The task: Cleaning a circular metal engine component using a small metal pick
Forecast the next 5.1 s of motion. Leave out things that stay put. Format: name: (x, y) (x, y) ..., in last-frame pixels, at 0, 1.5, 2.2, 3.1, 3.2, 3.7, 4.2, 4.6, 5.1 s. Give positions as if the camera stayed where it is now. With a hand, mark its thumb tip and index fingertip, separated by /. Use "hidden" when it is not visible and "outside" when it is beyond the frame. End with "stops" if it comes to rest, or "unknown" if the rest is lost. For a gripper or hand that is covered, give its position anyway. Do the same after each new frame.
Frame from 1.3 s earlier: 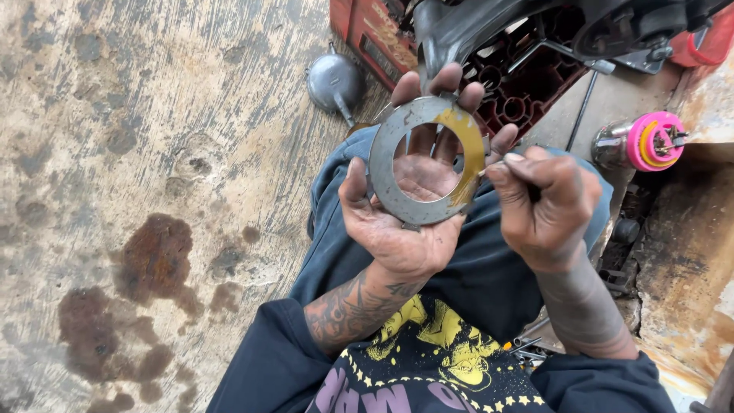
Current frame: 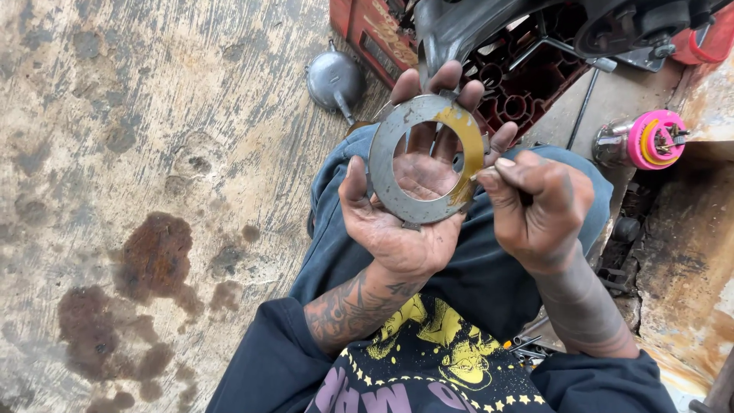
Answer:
small metal pick: (482, 172) (478, 185) (480, 178) (483, 175) (471, 197) (470, 195) (480, 179) (474, 190) (473, 187)
right hand: (485, 176)/(513, 181) (481, 184)/(508, 187) (485, 176)/(515, 186) (489, 175)/(514, 180) (471, 197)/(495, 198) (473, 189)/(501, 195) (484, 179)/(513, 188) (477, 189)/(506, 193) (479, 186)/(504, 191)

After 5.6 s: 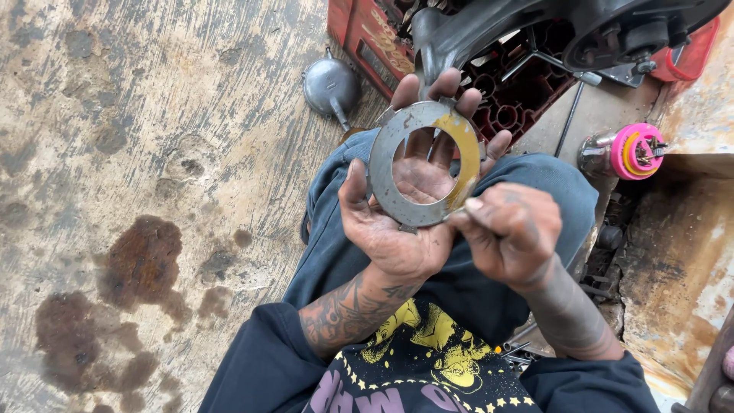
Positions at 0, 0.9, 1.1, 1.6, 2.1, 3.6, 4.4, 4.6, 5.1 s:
small metal pick: (455, 212) (458, 210) (462, 206) (465, 207) (479, 186) (481, 184) (473, 193) (470, 198) (479, 189)
right hand: (455, 218)/(476, 217) (461, 215)/(478, 212) (461, 207)/(484, 207) (466, 210)/(487, 208) (488, 181)/(510, 183) (485, 182)/(514, 186) (477, 190)/(502, 193) (473, 196)/(503, 203) (483, 188)/(509, 194)

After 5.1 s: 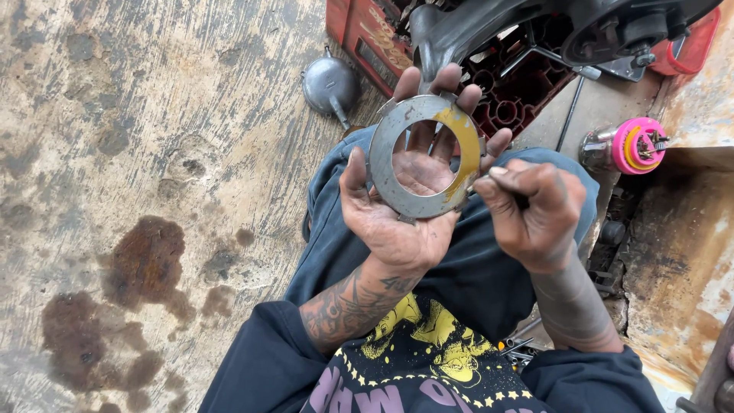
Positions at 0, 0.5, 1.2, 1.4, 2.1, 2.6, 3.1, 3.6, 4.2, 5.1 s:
small metal pick: (477, 184) (469, 195) (475, 182) (471, 185) (479, 175) (468, 197) (472, 188) (468, 198) (476, 178) (474, 177)
right hand: (482, 182)/(508, 187) (470, 194)/(498, 196) (479, 179)/(504, 184) (472, 186)/(498, 190) (483, 173)/(511, 181) (471, 196)/(496, 197) (476, 182)/(501, 187) (476, 187)/(501, 193) (481, 175)/(507, 183) (480, 172)/(507, 182)

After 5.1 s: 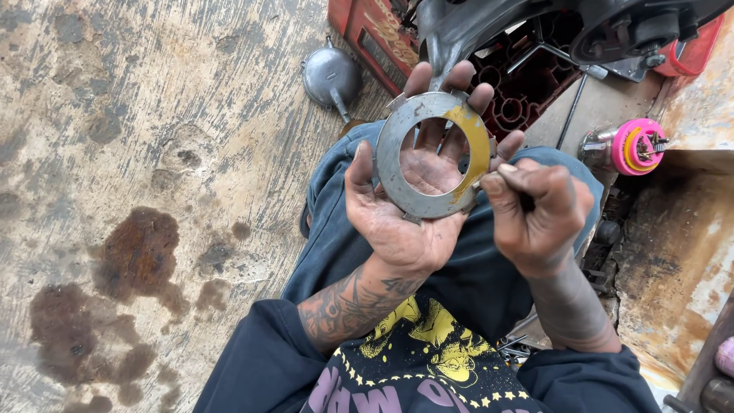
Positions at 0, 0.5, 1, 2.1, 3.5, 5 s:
metal clutch ring plate with yellow residue: (432, 155) (429, 157) (426, 155) (477, 176) (512, 191) (486, 178)
small metal pick: (483, 180) (472, 192) (464, 205) (511, 254) (527, 222) (506, 218)
left hand: (368, 146)/(426, 72) (363, 148)/(421, 72) (359, 151)/(417, 72) (419, 193)/(465, 90) (458, 180)/(514, 105) (432, 163)/(490, 93)
right hand: (489, 175)/(517, 186) (476, 191)/(502, 198) (464, 206)/(488, 204) (512, 258)/(517, 232) (538, 220)/(545, 212) (514, 216)/(531, 214)

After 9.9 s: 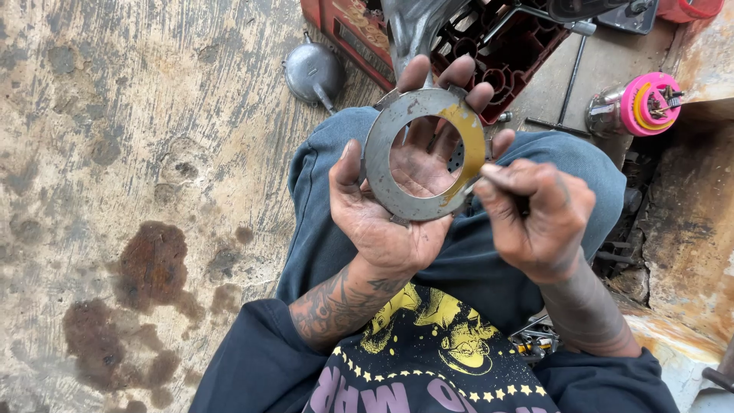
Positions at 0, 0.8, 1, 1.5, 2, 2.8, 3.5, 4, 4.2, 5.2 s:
metal clutch ring plate with yellow residue: (424, 155) (427, 156) (430, 158) (423, 163) (453, 174) (453, 175) (453, 184) (382, 166) (353, 158) (528, 107)
small metal pick: (473, 187) (461, 207) (574, 144) (459, 219) (552, 194) (498, 177) (627, 240) outside outside (569, 107)
left hand: (354, 144)/(423, 66) (357, 145)/(428, 67) (353, 150)/(426, 60) (348, 158)/(419, 62) (385, 168)/(430, 67) (397, 154)/(461, 75) (391, 159)/(468, 84) (292, 144)/(386, 51) (280, 166)/(346, 48) (464, 80)/outside
right hand: (481, 181)/(501, 180) (465, 203)/(482, 201) (597, 136)/(601, 134) (477, 238)/(457, 222) (570, 192)/(571, 183) (507, 175)/(519, 161) (660, 243)/(673, 245) outside outside (582, 109)/(577, 85)

